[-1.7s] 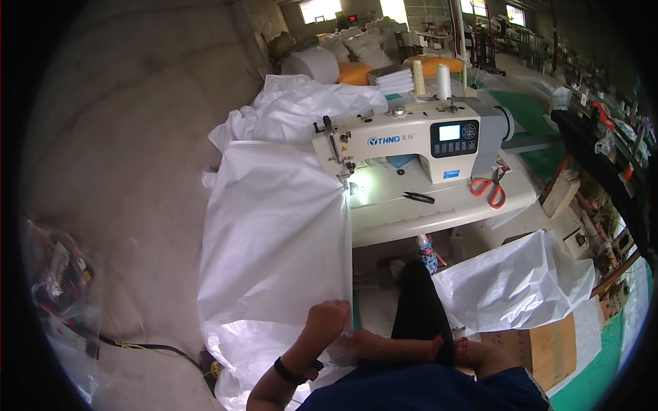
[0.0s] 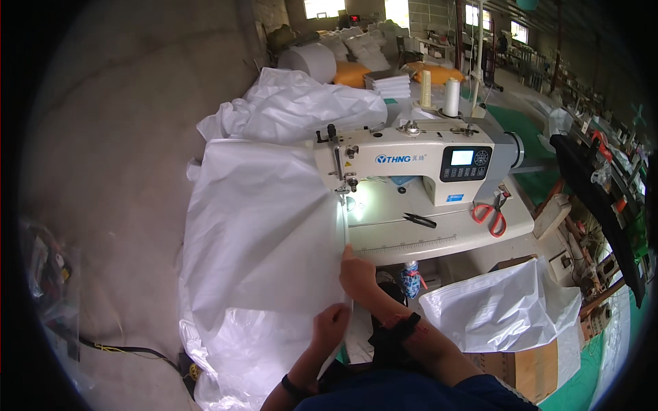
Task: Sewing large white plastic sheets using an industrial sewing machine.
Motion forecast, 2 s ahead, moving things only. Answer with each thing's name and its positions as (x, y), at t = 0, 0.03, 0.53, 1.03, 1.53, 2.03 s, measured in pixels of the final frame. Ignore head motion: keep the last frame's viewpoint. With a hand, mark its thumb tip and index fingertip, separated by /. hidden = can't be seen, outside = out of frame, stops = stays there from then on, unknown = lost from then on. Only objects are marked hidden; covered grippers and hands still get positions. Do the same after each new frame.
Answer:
large white plastic sheet: (265, 267) (266, 267) (265, 260) (272, 248) (273, 241) (261, 238)
left hand: (347, 311)/(346, 310) (347, 309)/(346, 309) (316, 293)/(317, 280) (265, 255)/(257, 234) (266, 234)/(260, 219) (198, 225)/(199, 200)
right hand: (348, 268)/(354, 244) (348, 267)/(354, 244) (348, 274)/(353, 249) (349, 245)/(350, 230) (346, 226)/(349, 214) (347, 228)/(349, 217)

